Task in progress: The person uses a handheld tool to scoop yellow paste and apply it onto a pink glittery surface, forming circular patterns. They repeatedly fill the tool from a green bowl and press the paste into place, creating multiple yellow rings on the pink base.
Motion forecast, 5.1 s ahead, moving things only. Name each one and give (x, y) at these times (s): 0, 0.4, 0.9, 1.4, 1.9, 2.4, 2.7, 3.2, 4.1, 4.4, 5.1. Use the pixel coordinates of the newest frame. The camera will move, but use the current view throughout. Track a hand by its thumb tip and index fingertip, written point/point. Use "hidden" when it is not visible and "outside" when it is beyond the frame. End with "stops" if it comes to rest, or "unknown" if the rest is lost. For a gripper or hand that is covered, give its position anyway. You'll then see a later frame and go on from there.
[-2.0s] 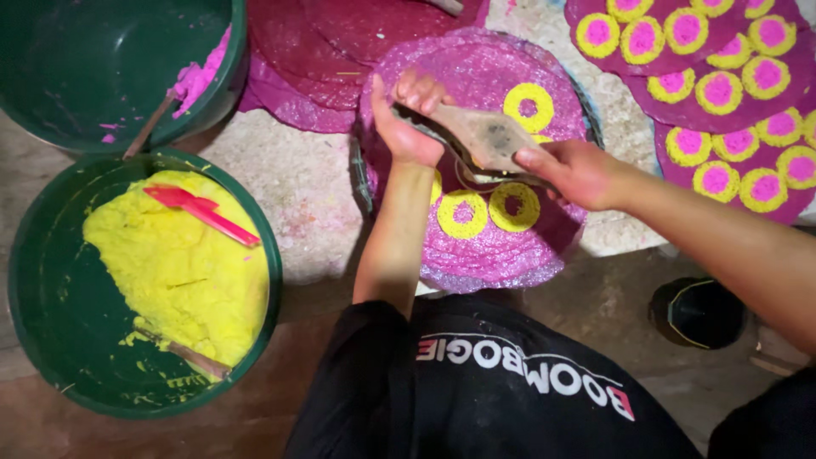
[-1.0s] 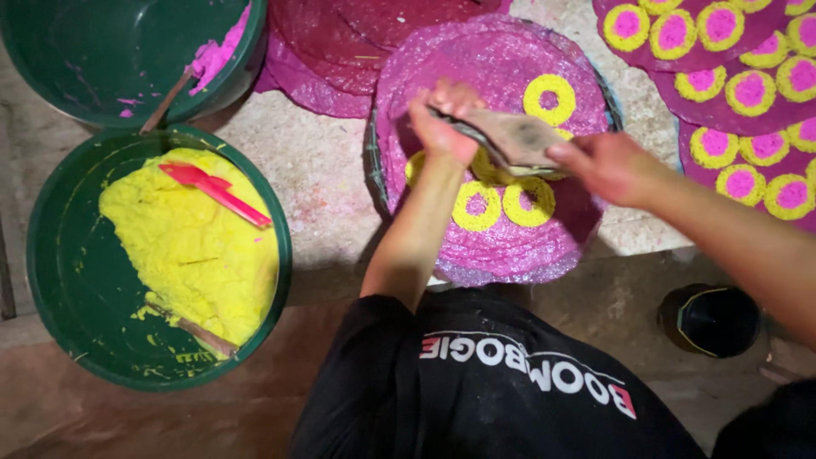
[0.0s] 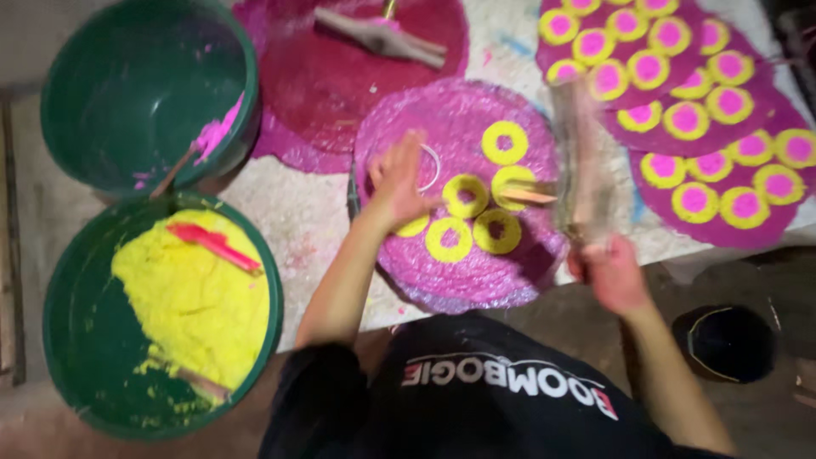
wooden dough press with yellow paste: (576, 185) (421, 395) outside outside outside outside outside outside (168, 408) outside (62, 456)
wooden-handled knife: (198, 381) (198, 381) (198, 381) hidden hidden hidden (172, 392) (149, 380) (147, 452) (86, 445) (83, 436)
left hand: (447, 206)/(421, 129) (431, 428)/(454, 377) outside outside outside outside outside (118, 454)/outside (198, 413)/(124, 394) outside (87, 425)/(12, 448)
right hand: (589, 240)/(577, 258) (482, 399)/(477, 321) outside outside (174, 404)/(175, 397) (141, 368)/(145, 361) (160, 409)/(171, 391) (146, 387)/(150, 384) outside (131, 444)/(107, 440) (144, 437)/(63, 452)

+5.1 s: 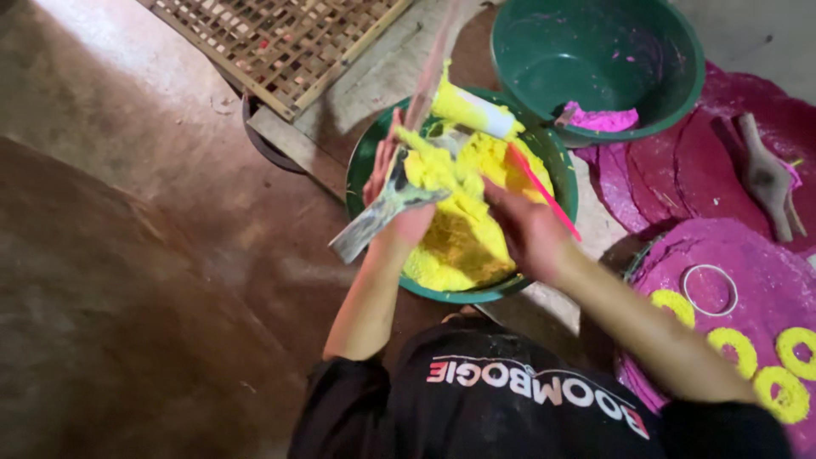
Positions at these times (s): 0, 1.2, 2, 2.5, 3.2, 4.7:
wooden dough press with yellow paste: (411, 172) (375, 177) (506, 215) (654, 344) (801, 396) (699, 368)
wooden-handled knife: (465, 181) (538, 107) (484, 162) (463, 184) stops
round glittery pink mat: (727, 325) (727, 325) (727, 325) (727, 325) (743, 330) (737, 330)
left hand: (438, 175)/(413, 138) (393, 216)/(401, 177) (498, 281)/(509, 263) (619, 348)/(629, 316) (663, 250)/(667, 216) (698, 255)/(740, 259)
right hand: (495, 223)/(478, 178) (568, 133)/(552, 99) (621, 196)/(586, 125) (707, 400)/(720, 385) (736, 446)/(742, 411) (731, 430)/(650, 422)

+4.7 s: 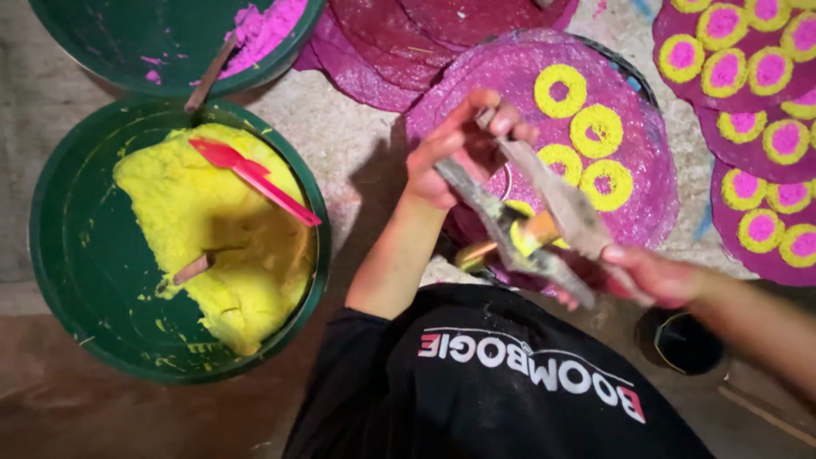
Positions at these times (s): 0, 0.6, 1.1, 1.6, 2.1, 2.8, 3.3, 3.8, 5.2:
wooden dough press with yellow paste: (538, 227) (510, 165) (512, 147) (565, 148) (692, 165) (658, 158) (527, 99) (539, 86) (713, 166)
thin white ring mold: (491, 179) (491, 179) (491, 179) (491, 179) (491, 172) (517, 117) (510, 121) (510, 121) (501, 69)
left hand: (450, 137)/(490, 105) (395, 76)/(415, 85) (401, 45)/(419, 63) (453, 75)/(482, 69) (484, 203)/(490, 120) (553, 105)/(527, 48) (412, 13)/(439, 37) (444, 6)/(454, 25) (500, 110)/(487, 18)
right hand: (600, 246)/(548, 268) (559, 193)/(559, 229) (547, 181)/(539, 183) (617, 182)/(615, 184) (744, 231)/(663, 205) (692, 203)/(639, 210) (567, 118)/(563, 146) (571, 105)/(581, 110) (739, 218)/(670, 214)

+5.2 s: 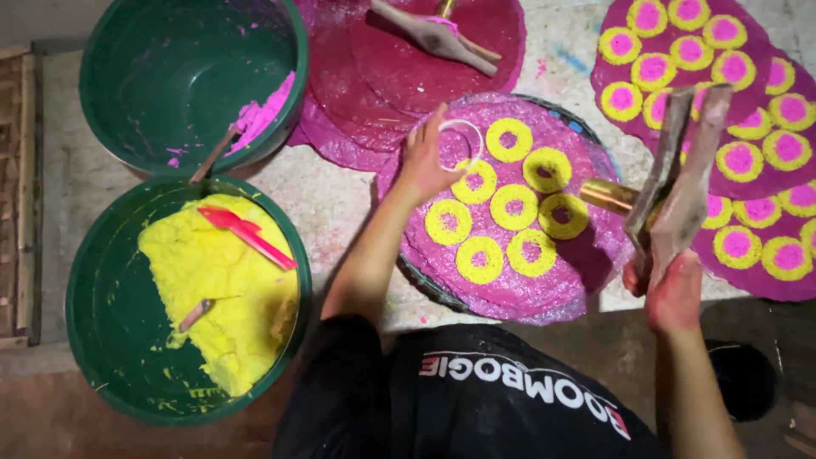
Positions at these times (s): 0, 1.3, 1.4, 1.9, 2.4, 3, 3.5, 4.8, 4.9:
wooden dough press with yellow paste: (663, 207) outside outside outside outside outside (179, 412) (74, 420) (84, 423)
wooden-handled knife: (192, 317) (192, 317) (192, 317) (192, 317) (176, 360) (266, 361) (221, 343) (203, 402) (200, 366)
left hand: (467, 176)/(441, 105) outside outside outside outside (88, 453)/outside (200, 401)/(151, 391) (113, 407)/(60, 411) (122, 407)/(55, 413)
right hand: (696, 254)/(639, 254) outside outside outside (180, 364)/(183, 351) (300, 358)/(243, 377) (223, 350)/(203, 335) (230, 393)/(200, 382) (227, 375)/(202, 361)

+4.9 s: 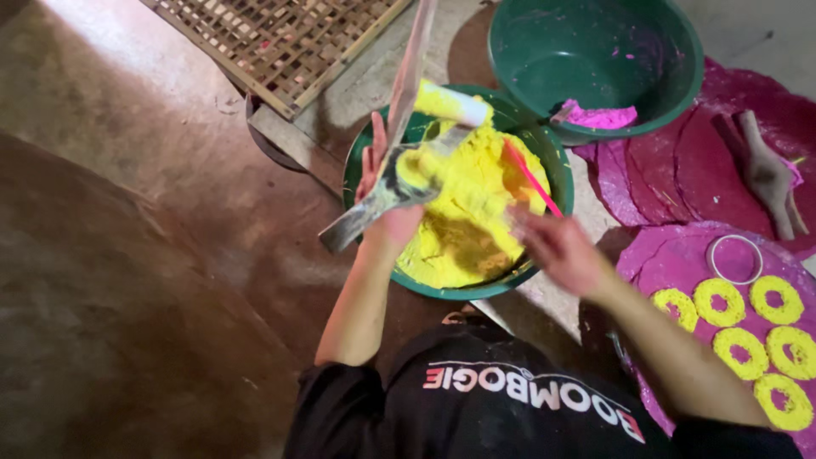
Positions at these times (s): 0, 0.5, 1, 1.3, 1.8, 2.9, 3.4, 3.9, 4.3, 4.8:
wooden dough press with yellow paste: (408, 163) (339, 108) (626, 260) (641, 358) (741, 346) (657, 330) (741, 317) (686, 278) (696, 286) (679, 279)
thin white ring mold: (736, 260) (736, 260) (736, 260) (736, 260) (736, 260) (736, 260) (736, 260) (736, 260) (736, 260) (674, 273)
wooden-handled knife: (497, 209) (465, 235) (461, 213) stops
round glittery pink mat: (727, 331) (727, 331) (727, 331) (727, 331) (719, 325) (767, 310) stops
left hand: (430, 179)/(411, 141) (374, 133)/(349, 96) (582, 296)/(603, 250) (607, 355)/(626, 337) (671, 312)/(704, 296) (623, 213)/(664, 230) (708, 207)/(736, 197) (642, 166)/(661, 171) (647, 179)/(663, 185) (642, 167)/(659, 180)
right hand: (513, 233)/(502, 208) (487, 250)/(469, 223) (786, 279)/outside (669, 388)/(699, 379) (731, 431)/(693, 376) (714, 404)/(634, 376) (771, 383)/(709, 384) (717, 321)/(675, 353) (723, 322)/(693, 359) (695, 320)/(663, 345)

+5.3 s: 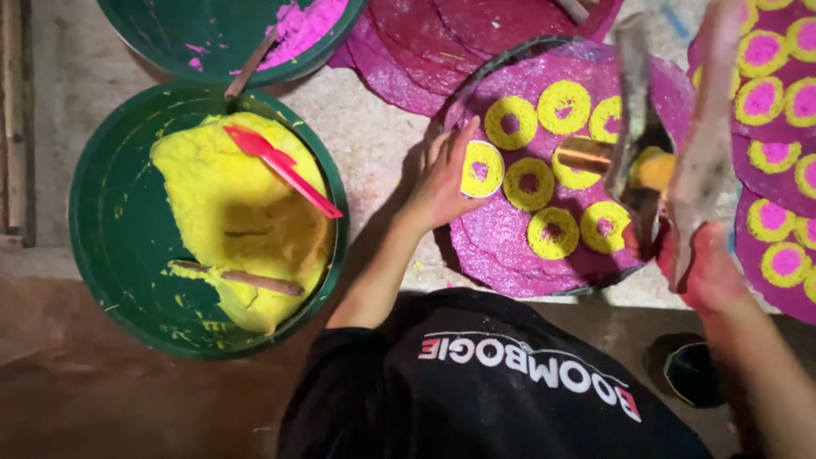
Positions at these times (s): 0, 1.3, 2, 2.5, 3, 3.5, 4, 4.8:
wooden dough press with yellow paste: (663, 168) (540, 190) (519, 175) (526, 192) (663, 160) outside outside outside
thin white ring mold: (478, 170) (491, 207) (491, 207) (491, 207) (493, 212) (413, 231) (387, 239) hidden
wooden dough press with pink paste: (574, 9) (574, 9) (574, 9) (574, 9) (574, 9) (574, 9) outside outside
left hand: (488, 203)/(472, 119) (418, 113)/(446, 124) (416, 109)/(430, 120) (429, 131)/(437, 142) (497, 245)/(499, 163) (424, 257)/(392, 190) (410, 251)/(374, 205) (423, 268)/(419, 252)
right hand: (722, 231)/(645, 213) (584, 202)/(590, 246) (552, 193)/(564, 187) (561, 196)/(584, 215) (716, 194)/(657, 201) (492, 20)/(497, 27) outside (488, 303)/(470, 256)

